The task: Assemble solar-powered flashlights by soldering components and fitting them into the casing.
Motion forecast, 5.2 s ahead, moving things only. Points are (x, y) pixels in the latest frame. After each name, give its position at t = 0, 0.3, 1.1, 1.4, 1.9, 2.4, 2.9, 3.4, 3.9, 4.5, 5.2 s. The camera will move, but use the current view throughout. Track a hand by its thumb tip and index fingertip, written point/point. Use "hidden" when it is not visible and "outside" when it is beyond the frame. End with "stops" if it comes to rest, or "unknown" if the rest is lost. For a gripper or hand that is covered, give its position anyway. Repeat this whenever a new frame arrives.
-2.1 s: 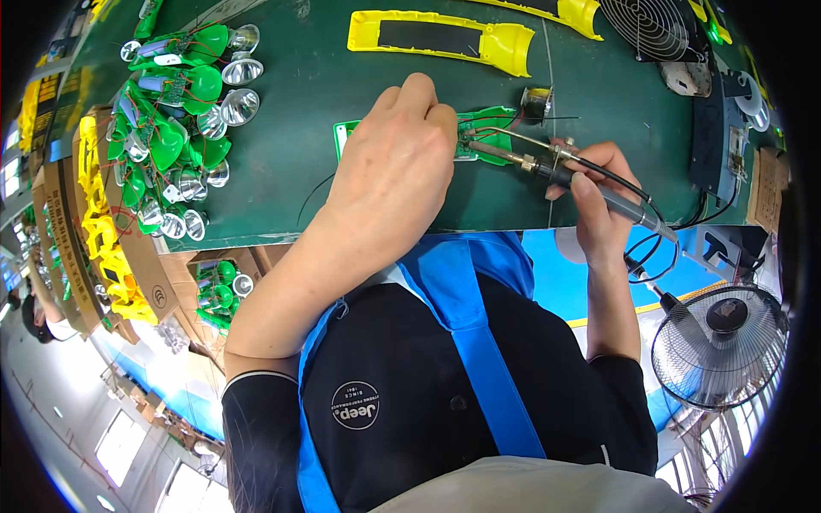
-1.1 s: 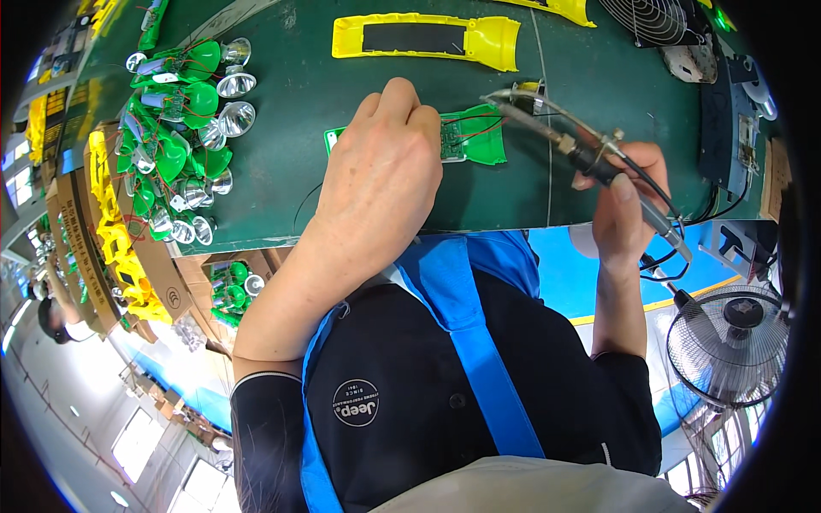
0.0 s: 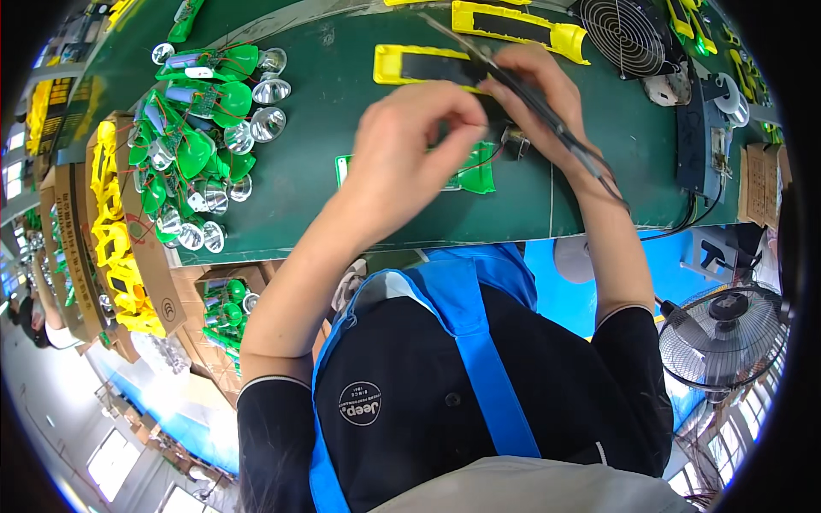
soldering iron with solder feeder: (526, 97) (564, 134) (556, 145) (563, 150) (562, 148) (561, 150) (693, 159) (671, 155) (593, 131) (584, 88) (599, 139)
green flashlight casing with electronics: (430, 171) (430, 171) (430, 171) (430, 171) (430, 171) (430, 171) (430, 171) (430, 171) (430, 171) (414, 176) (434, 180)
yellow solar panel cover: (443, 69) (499, 126) (495, 132) (495, 132) (495, 132) (495, 132) (495, 132) (495, 132) (504, 132) (507, 128) (466, 145)
left hand: (473, 132)/(474, 123) (429, 118)/(426, 119) (447, 126)/(446, 128) (445, 130)/(443, 127) unknown
right hand: (506, 87)/(507, 63) (561, 157)/(570, 133) (560, 134)/(560, 132) (569, 140)/(569, 138) (573, 137)/(568, 134) (561, 141)/(561, 135) (709, 186)/(709, 175) (680, 180)/(686, 167) (611, 146)/(606, 127) (597, 95)/(590, 75) (618, 140)/(602, 129)

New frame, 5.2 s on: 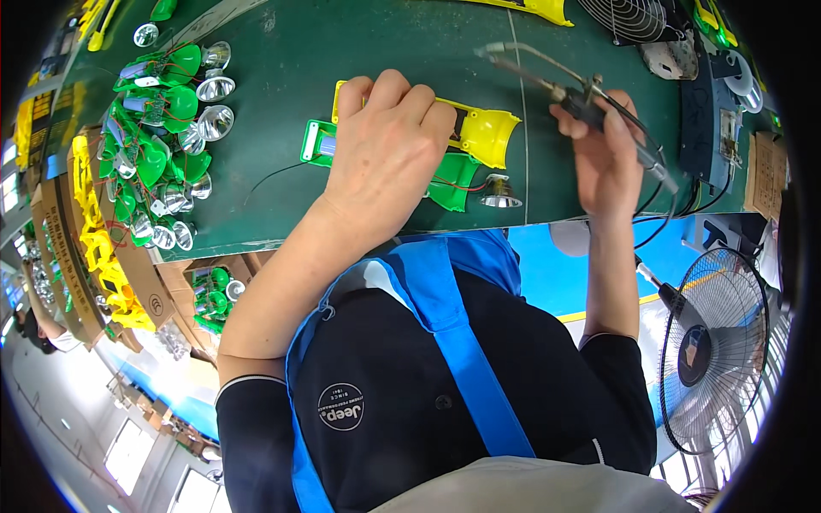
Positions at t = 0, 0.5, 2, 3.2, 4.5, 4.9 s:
soldering iron with solder feeder: (588, 112) (568, 142) (596, 133) (556, 147) (545, 166) (612, 123)
green flashlight casing with electronics: (389, 163) (388, 161) (388, 163) (407, 167) stops
left hand: (429, 133)/(435, 124) (426, 130)/(432, 121) (308, 138)/(293, 104) (395, 183)/(399, 177) (398, 176)/(398, 173) (396, 115)/(402, 92)
right hand: (610, 114)/(591, 100) (575, 129)/(570, 129) (625, 140)/(606, 132) (580, 134)/(558, 132) (561, 156)/(556, 147) (637, 143)/(617, 110)

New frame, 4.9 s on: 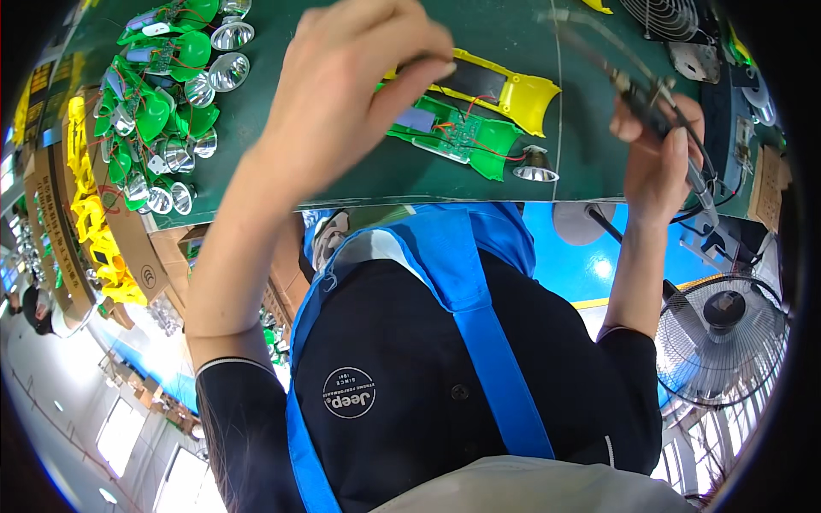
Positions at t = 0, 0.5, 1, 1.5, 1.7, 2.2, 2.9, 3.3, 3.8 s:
soldering iron with solder feeder: (645, 110) (600, 13) (604, 45) (604, 47) (582, 27) (686, 153) (590, 154) (591, 150) (586, 148)
green flashlight casing with electronics: (443, 132) (439, 150) hidden outside outside hidden hidden hidden hidden
yellow solar panel cover: (472, 83) (436, 98) hidden outside outside hidden hidden hidden hidden
yellow solar panel cover: (597, 4) outside (526, 6) (526, 10) outside stops
green flashlight casing with electronics: hidden outside outside outside outside (451, 88) (446, 91) stops
left hand: (432, 76)/(443, 53) (374, 155)/(383, 109) outside outside outside (430, 101)/(455, 76) (460, 100)/(463, 94) (457, 105)/(461, 99) (455, 99)/(459, 92)
right hand: (670, 132)/(649, 100) outside (587, 44)/(608, 25) (588, 53)/(605, 29) (571, 32)/(582, 5) (693, 176)/(692, 148) (612, 155)/(606, 145) (609, 149)/(605, 137) (599, 146)/(598, 136)

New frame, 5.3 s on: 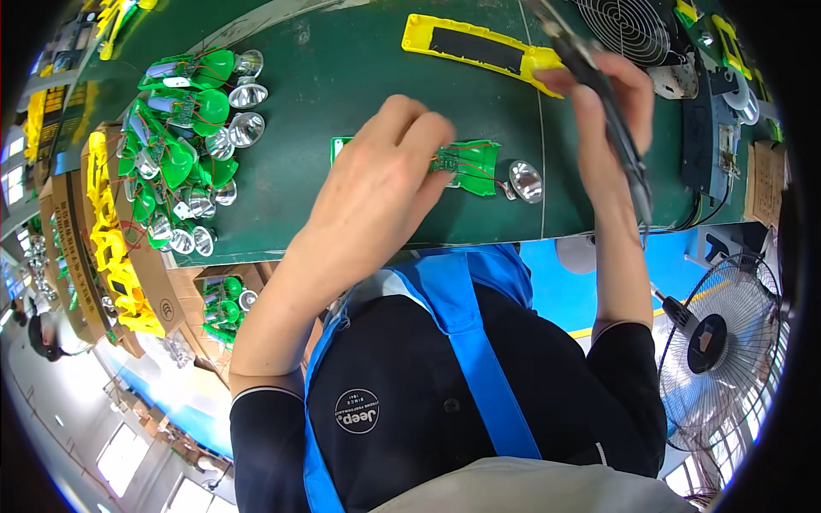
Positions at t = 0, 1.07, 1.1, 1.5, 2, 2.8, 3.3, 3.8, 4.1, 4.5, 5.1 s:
soldering iron with solder feeder: (593, 87) (577, 150) (577, 149) (571, 149) (574, 152) (584, 151) (592, 154) (630, 147) (595, 105) (604, 125) (592, 155)
yellow solar panel cover: (485, 53) (502, 120) (502, 120) (501, 121) (503, 122) (506, 122) (510, 120) (519, 122) (517, 121) (477, 128) (474, 130)
green flashlight casing with electronics: (421, 164) (417, 159) (417, 159) (417, 159) (417, 159) (417, 159) (417, 159) (417, 159) (441, 169) stops
left hand: (439, 166)/(440, 155) (458, 103)/(454, 100) (458, 102)/(455, 100) (470, 101)/(463, 102) (473, 97)/(464, 101) (470, 99)/(462, 100) (469, 98)/(464, 96) (476, 139)/(472, 134) (495, 165)/(495, 160) (479, 139)/(485, 131) (486, 131)/(477, 135)
right hand: (582, 85)/(595, 56) (589, 141)/(585, 141) (586, 139)/(582, 141) (578, 138)/(576, 137) (582, 139)/(580, 139) (606, 153)/(595, 147) (611, 163)/(603, 149) (649, 170)/(645, 145) (612, 116)/(605, 93) (627, 132)/(610, 115) (597, 142)/(594, 144)

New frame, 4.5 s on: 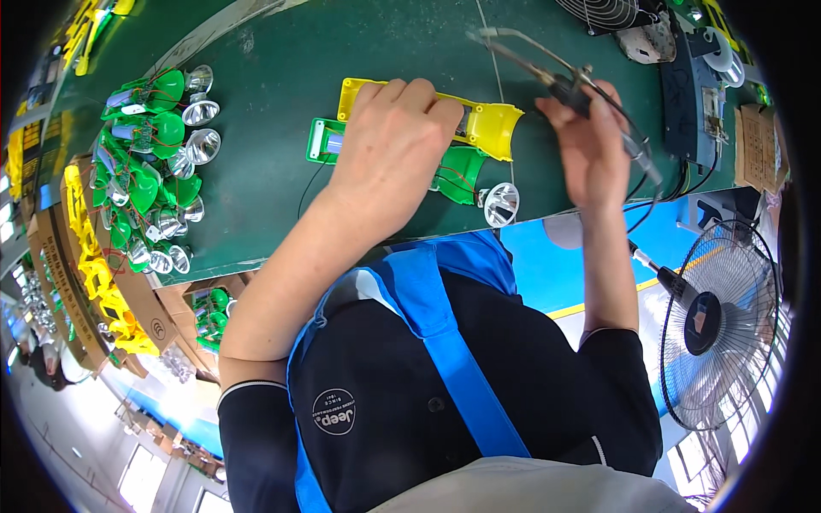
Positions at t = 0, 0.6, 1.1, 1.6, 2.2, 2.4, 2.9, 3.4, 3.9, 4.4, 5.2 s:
soldering iron with solder feeder: (573, 97) (563, 131) (582, 135) (588, 126) (579, 95) (585, 115) (560, 144) (536, 159) (549, 159) (536, 168) (577, 149)
green flashlight casing with electronics: (395, 156) (396, 159) (396, 160) (396, 158) (392, 156) (392, 156) (410, 164) stops
left hand: (436, 127)/(441, 118) (442, 118)/(434, 122) (446, 121)/(435, 123) (445, 121)/(437, 121) (324, 182)/(309, 184) (347, 182)/(342, 168) (400, 175)/(404, 172) (394, 168)/(403, 160) (395, 166)/(405, 160) (394, 167)/(404, 162) (403, 168)/(402, 165)
right hand: (599, 103)/(579, 87) (566, 117)/(564, 119) (599, 127)/(585, 123) (618, 130)/(597, 119) (611, 98)/(583, 87) (614, 118)/(589, 111) (584, 132)/(563, 128) (540, 145)/(541, 145) (565, 146)/(554, 145) (545, 161)/(542, 150) (606, 143)/(579, 132)

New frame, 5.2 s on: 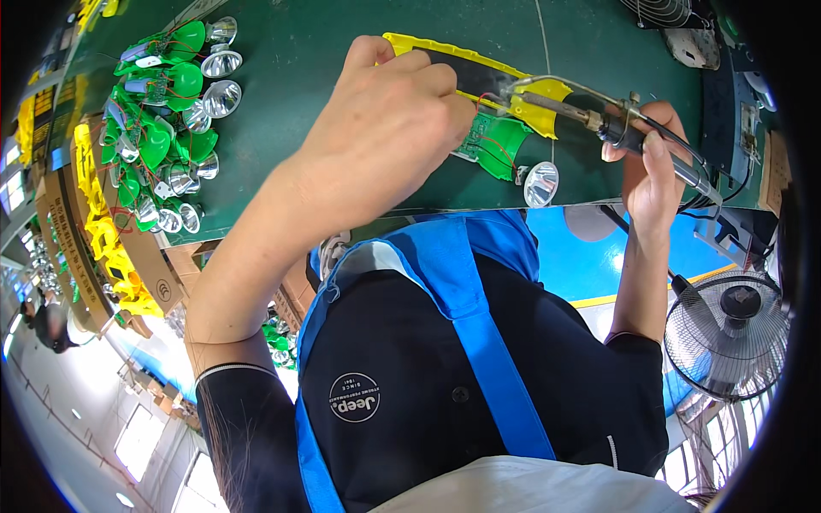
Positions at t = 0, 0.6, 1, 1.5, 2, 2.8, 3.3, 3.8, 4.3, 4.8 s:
soldering iron with solder feeder: (622, 136) (664, 40) outside outside (540, 11) (698, 130) (607, 120) (576, 123) (571, 128) (585, 118)
yellow solar panel cover: (475, 80) (465, 89) outside hidden hidden hidden hidden hidden hidden hidden
green flashlight casing with electronics: (452, 128) (443, 131) outside outside outside hidden hidden hidden hidden hidden
green flashlight casing with electronics: (162, 49) (162, 49) (162, 49) (162, 49) (162, 49) (162, 49) (424, 83) stops
left hand: (440, 131)/(440, 128) (393, 116)/(408, 79) (298, 39)/outside outside (132, 64)/(140, 26) (337, 104)/(329, 40) (440, 115)/(453, 101) (429, 83)/(427, 77) stops
right hand: (653, 134)/(625, 119) (666, 61)/(668, 30) outside outside (525, 10)/outside (693, 158)/(718, 144) (634, 126)/(617, 114) (587, 119)/(584, 109) (580, 120)/(580, 112) (604, 120)/(595, 107)

